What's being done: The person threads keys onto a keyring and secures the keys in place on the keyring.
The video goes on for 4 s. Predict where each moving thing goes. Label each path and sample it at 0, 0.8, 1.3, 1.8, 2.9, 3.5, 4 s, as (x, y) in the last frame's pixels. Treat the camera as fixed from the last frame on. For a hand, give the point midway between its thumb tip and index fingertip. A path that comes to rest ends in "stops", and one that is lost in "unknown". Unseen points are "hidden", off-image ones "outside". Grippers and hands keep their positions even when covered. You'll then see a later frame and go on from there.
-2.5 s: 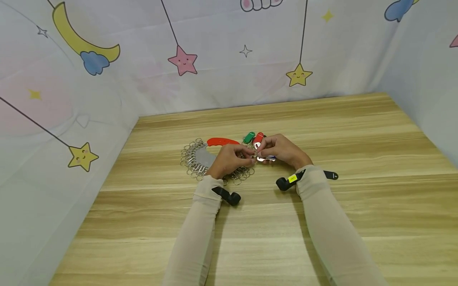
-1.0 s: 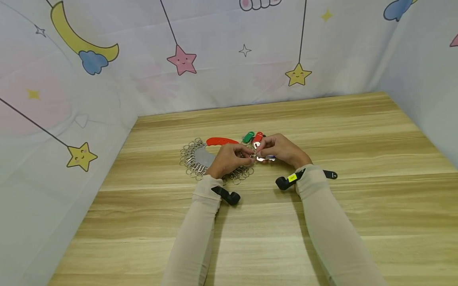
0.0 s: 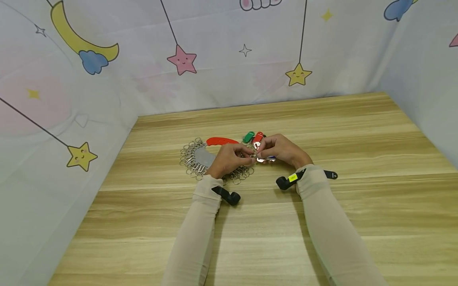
key with black tag: hidden hidden hidden (312, 179) (299, 138) (269, 158) (268, 167)
left hand: (250, 158) (251, 158) (248, 164) (246, 168) (249, 168) (247, 157) (247, 157)
right hand: (255, 155) (253, 155) (259, 153) (302, 154) (293, 131) (262, 151) (254, 161)

